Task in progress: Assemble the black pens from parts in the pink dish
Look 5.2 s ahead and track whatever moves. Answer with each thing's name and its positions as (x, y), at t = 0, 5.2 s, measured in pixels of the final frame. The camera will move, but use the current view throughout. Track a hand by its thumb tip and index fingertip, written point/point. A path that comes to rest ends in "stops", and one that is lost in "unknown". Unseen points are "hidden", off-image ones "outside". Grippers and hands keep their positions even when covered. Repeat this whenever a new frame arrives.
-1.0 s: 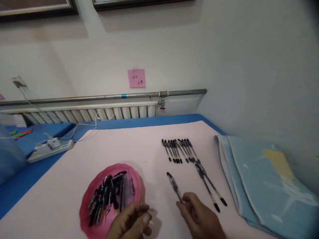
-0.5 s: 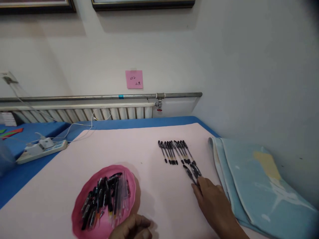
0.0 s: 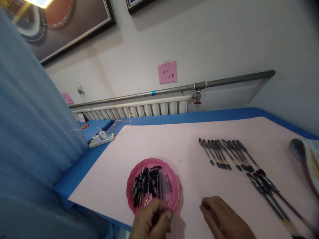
left hand: (171, 211)/(171, 221) (167, 214)/(169, 211)
right hand: (204, 206)/(202, 212) (198, 205)/(194, 215)

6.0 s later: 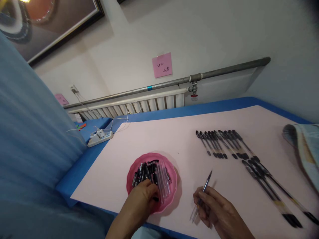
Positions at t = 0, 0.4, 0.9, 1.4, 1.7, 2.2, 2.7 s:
clear pen barrel with black grip and tip: (201, 197) (204, 194) (210, 200) (208, 202) (211, 201) stops
small black pen end cap: (156, 199) (163, 198) (182, 218) (181, 218) (183, 214) (182, 215) (184, 213)
left hand: (152, 200)/(161, 200) (164, 201)/(167, 200) (187, 221)/(185, 219) (185, 219)/(180, 219) (178, 200)/(182, 220) (184, 214)/(180, 217) (183, 208)/(182, 210)
right hand: (198, 189)/(195, 197) (202, 188)/(197, 195) (209, 192)/(202, 198) (205, 195)/(199, 201) stops

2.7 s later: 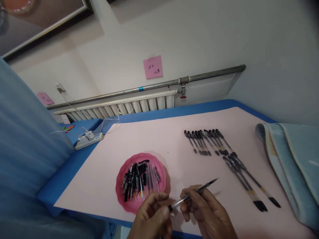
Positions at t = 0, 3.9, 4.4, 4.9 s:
small black pen end cap: (170, 208) hidden hidden (183, 218)
left hand: (169, 204)/(169, 205) (129, 184)/(136, 185) (122, 185)/(126, 186) (124, 188)/(128, 190)

